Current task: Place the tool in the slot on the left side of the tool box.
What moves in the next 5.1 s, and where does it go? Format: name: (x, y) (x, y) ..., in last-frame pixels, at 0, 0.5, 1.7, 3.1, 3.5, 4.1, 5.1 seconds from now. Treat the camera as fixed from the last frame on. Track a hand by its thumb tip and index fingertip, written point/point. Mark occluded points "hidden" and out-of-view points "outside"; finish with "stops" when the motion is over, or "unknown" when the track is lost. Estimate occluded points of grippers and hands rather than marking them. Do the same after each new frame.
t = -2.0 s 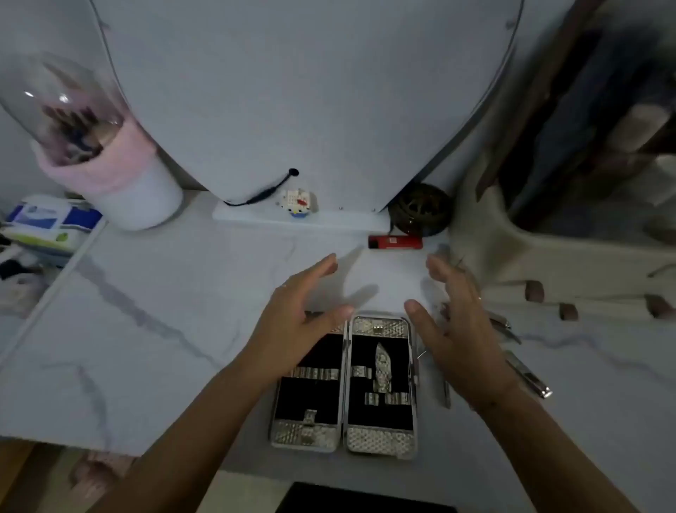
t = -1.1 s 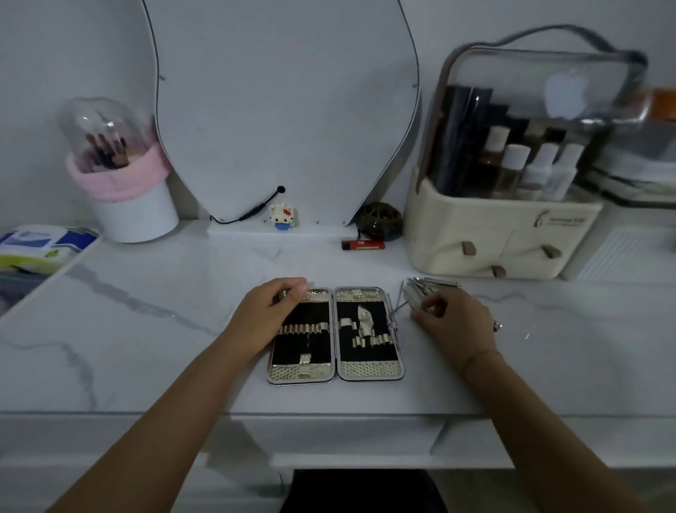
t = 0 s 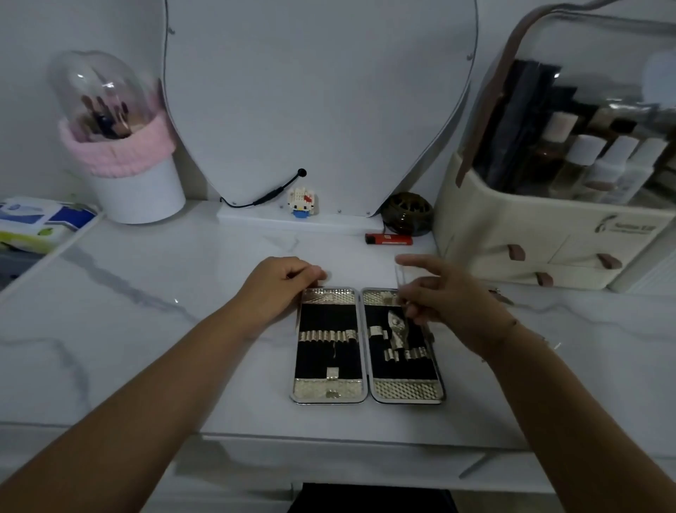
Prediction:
flat pointed metal tool: (402, 286) (334, 308) (325, 325) stops
slim metal pick: hidden hidden (452, 316) (436, 296) (336, 303) (334, 321) (327, 325)
left hand: (318, 268)/(327, 273) (318, 260)/(323, 280) (318, 283)/(320, 282) (319, 283)/(322, 284) (319, 283)/(318, 284) (320, 284)/(318, 285) (308, 286)/(310, 287)
right hand: (401, 291)/(395, 262) (331, 282)/(339, 277) (326, 289)/(335, 291) (420, 274)/(425, 286) (341, 268)/(342, 266) (340, 278)/(341, 285) (426, 296)/(430, 299)

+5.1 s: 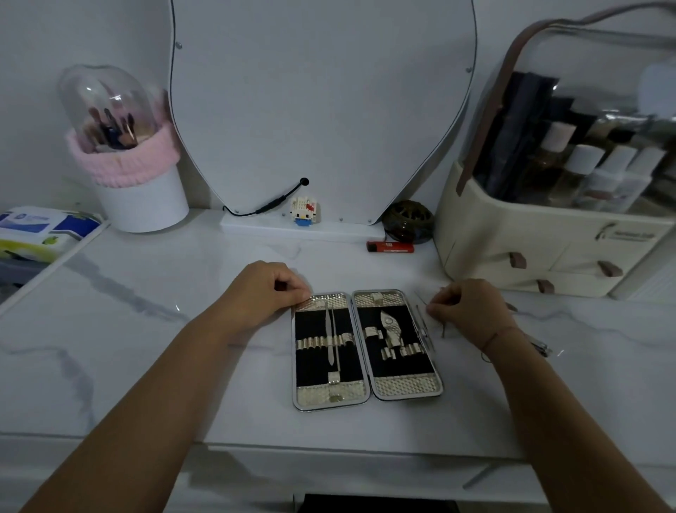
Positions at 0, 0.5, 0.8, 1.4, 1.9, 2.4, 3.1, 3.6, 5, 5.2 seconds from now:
open manicure tool case: (361, 347) (358, 344) (358, 344) (358, 344) (358, 344) (347, 352) stops
thin metal needle tool: (438, 314) (430, 297) (407, 301) (401, 318) (401, 318) (397, 330) (397, 331) (399, 349) (399, 355) (399, 355)
right hand: (427, 304)/(431, 307) (426, 290)/(427, 303) (406, 302)/(399, 270) (395, 305)/(391, 287) (394, 302)/(392, 286) (393, 303)/(392, 303) (395, 306)/(394, 304) (397, 304)/(397, 320) (401, 304)/(399, 291) (400, 305)/(399, 295)

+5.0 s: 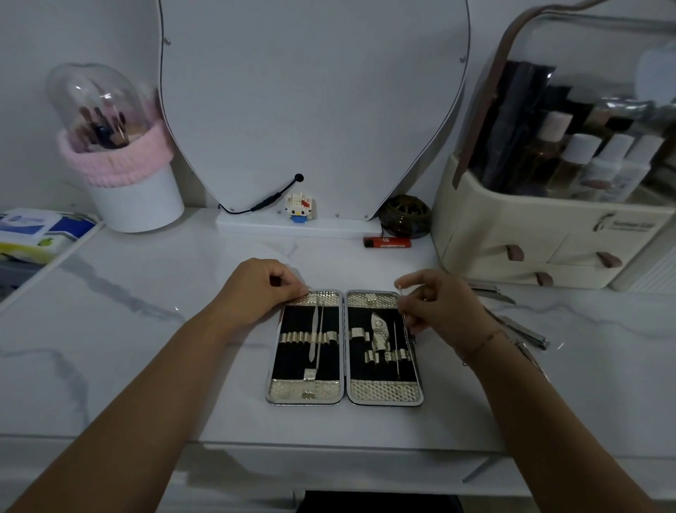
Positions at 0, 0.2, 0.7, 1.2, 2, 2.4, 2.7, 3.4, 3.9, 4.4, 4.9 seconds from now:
thin metal needle tool: (404, 317) (402, 320) (403, 331) (404, 339) (406, 352) stops
thin metal loop tool: hidden hidden hidden hidden (450, 321) (451, 321) (451, 319) (405, 319) (401, 342) (406, 367) (406, 367)
right hand: (397, 299)/(395, 286) (397, 300)/(395, 290) (395, 302)/(396, 300) (393, 299)/(395, 303) (452, 288)/(454, 298) (439, 311)/(447, 321) (445, 303)/(450, 316) (404, 307)/(398, 292) (392, 319)/(389, 311) (465, 285)/(461, 284) (442, 308)/(446, 306)

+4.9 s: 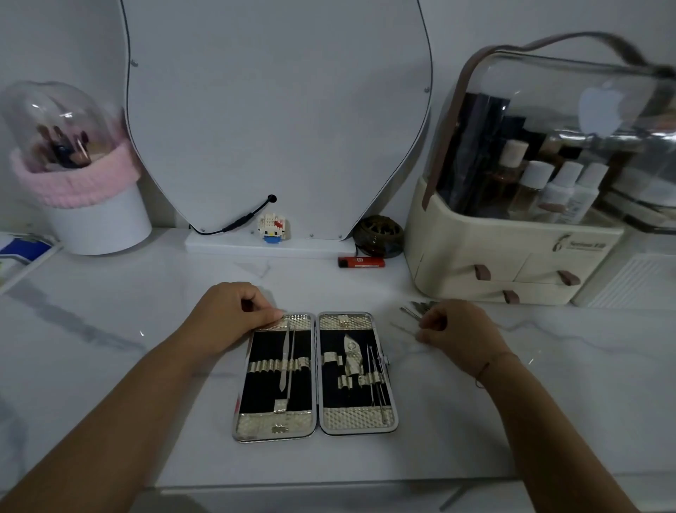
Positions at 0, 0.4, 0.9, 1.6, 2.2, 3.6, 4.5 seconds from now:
open manicure tool case: (317, 373) (317, 373) (317, 373) (317, 373) (317, 373) (335, 363) (335, 364)
flat gray nail file: (414, 334) (383, 308) (332, 321) (330, 369) (344, 369) stops
thin metal stick tool: (420, 319) hidden hidden hidden (420, 320) (350, 298) (391, 337)
left hand: (283, 314)/(272, 318) (284, 313)/(271, 318) (283, 312)/(269, 317) (284, 312)/(270, 318) (285, 314)/(270, 319) (299, 308)/(294, 310) (298, 306)/(298, 306)
right hand: (414, 329)/(418, 326) (379, 312)/(378, 280) (333, 305)/(335, 285) (325, 316)/(324, 328) (416, 318)/(416, 316) (346, 284)/(344, 281) (386, 308)/(382, 312)

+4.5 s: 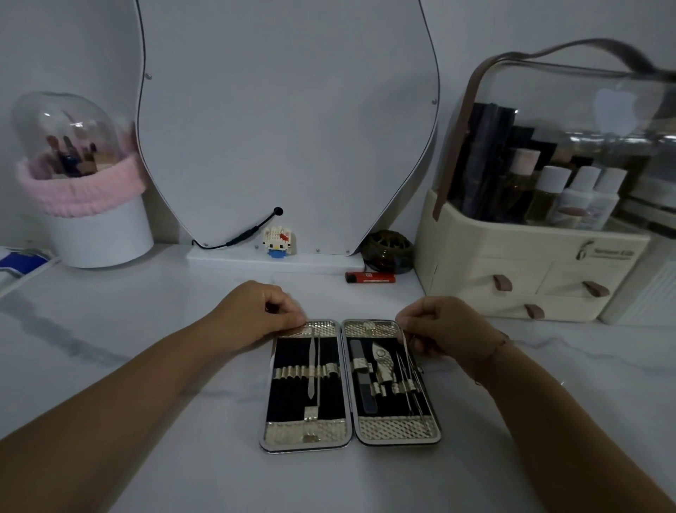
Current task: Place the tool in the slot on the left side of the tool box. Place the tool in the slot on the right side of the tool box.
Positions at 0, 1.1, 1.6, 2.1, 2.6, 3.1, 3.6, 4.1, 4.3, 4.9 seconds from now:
thin metal loop tool: (415, 402) (415, 402) (415, 402) (412, 402) (411, 390) (410, 383) stops
thin metal stick tool: (407, 353) (419, 380) stops
right hand: (400, 321)/(396, 325) (415, 427)/(400, 347) (414, 420)/(400, 345) (412, 412)/(399, 338) (411, 410)/(396, 333) (421, 430)/(397, 334) (418, 424)/(391, 325) (412, 408)/(396, 337) (441, 345)/(436, 321) (426, 330)/(431, 326)

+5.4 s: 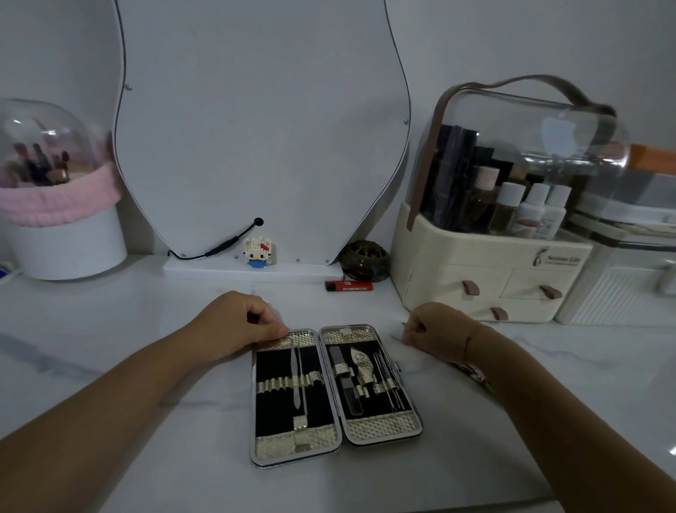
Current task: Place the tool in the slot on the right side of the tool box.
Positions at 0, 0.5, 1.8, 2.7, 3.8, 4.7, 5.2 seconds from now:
metal cuticle pusher: (414, 334) (359, 322) (257, 361) (252, 381) (256, 401) stops
flat slim metal tool: hidden hidden hidden hidden (431, 343) (389, 325) (293, 349)
left hand: (288, 330)/(282, 333) (270, 332)/(271, 334) (265, 333)/(263, 328) (261, 331)/(266, 330) (267, 332)/(264, 334) (267, 332)/(269, 330) (276, 334)/(282, 331)
right hand: (402, 333)/(414, 343) (358, 323)/(345, 311) (261, 330)/(262, 327) (262, 325)/(252, 339) (429, 346)/(435, 350) (381, 320)/(376, 317) (285, 323)/(285, 313)

